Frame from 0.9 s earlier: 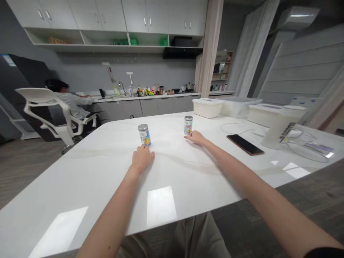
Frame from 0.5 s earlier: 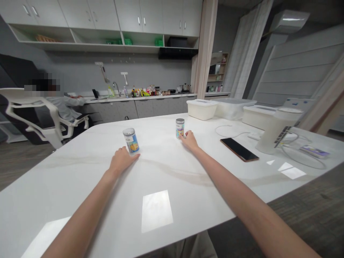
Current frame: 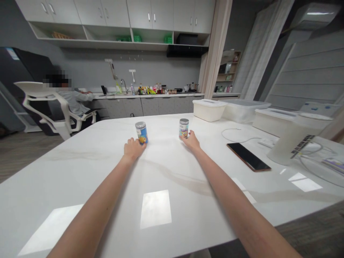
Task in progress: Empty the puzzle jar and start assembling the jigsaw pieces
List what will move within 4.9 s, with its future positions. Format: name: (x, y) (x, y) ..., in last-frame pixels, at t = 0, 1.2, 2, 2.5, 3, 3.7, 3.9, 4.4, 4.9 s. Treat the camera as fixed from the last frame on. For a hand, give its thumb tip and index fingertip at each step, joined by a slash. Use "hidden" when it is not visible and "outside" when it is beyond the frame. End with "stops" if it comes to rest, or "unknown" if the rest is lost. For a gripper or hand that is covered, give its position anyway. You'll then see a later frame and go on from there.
clear puzzle jar with pink cartoon label: (184, 129) (169, 137) (151, 157) (149, 160) (147, 163) (150, 160) (150, 158) (155, 155) (154, 155)
silver jar lid: (184, 120) (171, 127) (150, 146) (146, 149) (140, 152) (144, 149) (146, 148) (150, 144) (148, 144)
left hand: (145, 144)/(137, 143) (145, 153)/(140, 150) (141, 152)/(145, 152) (143, 155)/(143, 138) (145, 159)/(151, 145) (154, 155)/(153, 144) (156, 153)/(151, 143) (154, 153)/(147, 140) (153, 151)/(151, 140)
right hand: (181, 136)/(190, 131) (165, 145)/(168, 141) (148, 169)/(152, 160) unknown

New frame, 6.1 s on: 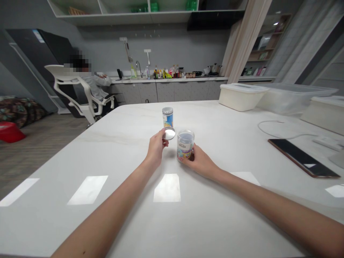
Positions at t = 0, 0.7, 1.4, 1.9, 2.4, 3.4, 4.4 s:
silver jar lid: (169, 134) (165, 137) (167, 138) (169, 144) (170, 147) (171, 147) (167, 142)
left hand: (166, 128)/(166, 136) (169, 140)/(169, 136) (170, 139)/(168, 135) (168, 141)/(172, 137) (168, 145)/(169, 137) (176, 149)/(170, 138) (169, 144)/(169, 137)

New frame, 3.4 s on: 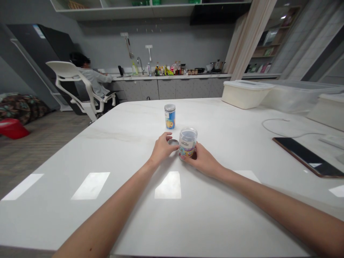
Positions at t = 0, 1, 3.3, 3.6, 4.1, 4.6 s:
silver jar lid: (173, 144) (169, 140) (162, 139) (162, 139) hidden hidden
left hand: (178, 147)/(173, 135) (171, 141)/(172, 135) (179, 137)/(182, 133) (178, 139)/(181, 133) (176, 140)/(180, 133) (174, 139)/(179, 131)

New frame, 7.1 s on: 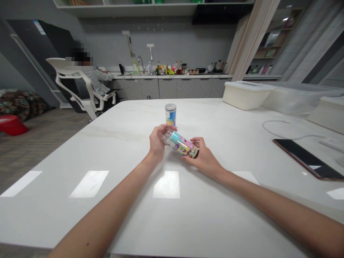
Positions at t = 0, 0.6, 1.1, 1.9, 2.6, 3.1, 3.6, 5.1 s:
clear puzzle jar with pink cartoon label: (181, 144) (183, 139) (185, 139) (189, 139) (192, 136) (193, 135) (193, 134) (197, 131)
left hand: (164, 128)/(172, 127) (168, 130)/(173, 132) (170, 134)/(177, 134) (174, 138)/(181, 135) (175, 138)/(184, 137) (176, 139)/(185, 137) (177, 139)/(184, 137) (179, 137)/(183, 136)
right hand: (182, 157)/(190, 142) (187, 145)/(197, 135) (190, 143)/(199, 131) (193, 140)/(200, 126) (197, 139)/(205, 121) (199, 138)/(206, 122) (200, 137)/(207, 122) (208, 134)/(214, 120)

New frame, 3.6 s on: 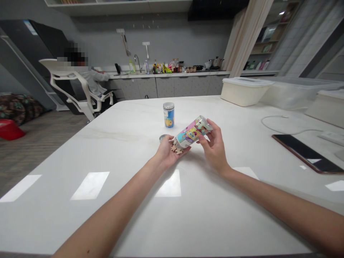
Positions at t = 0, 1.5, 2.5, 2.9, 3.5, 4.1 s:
clear puzzle jar with pink cartoon label: (192, 133) (197, 129) (190, 128) (183, 120) (192, 118) (199, 132)
left hand: (176, 138)/(183, 136) (178, 136)/(182, 135) (180, 131)/(180, 131) (179, 129)/(182, 131) (181, 133)/(181, 133) (183, 138)/(179, 138)
right hand: (199, 136)/(206, 120) (207, 132)/(214, 118) (198, 128)/(205, 121) (188, 117)/(192, 107) (197, 114)/(204, 106) (210, 129)/(209, 130)

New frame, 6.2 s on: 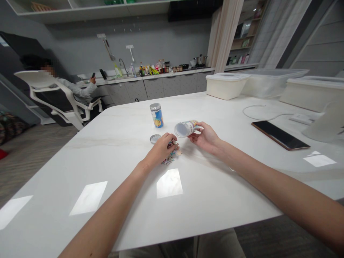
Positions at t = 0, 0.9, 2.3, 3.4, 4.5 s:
bunch of colorful jigsaw pieces: (171, 153) (171, 156) (170, 153) (184, 151) (179, 154)
left hand: (176, 145)/(177, 143) (175, 141)/(174, 139) (168, 145)/(168, 140) (180, 153)/(187, 150) (173, 145)/(179, 145)

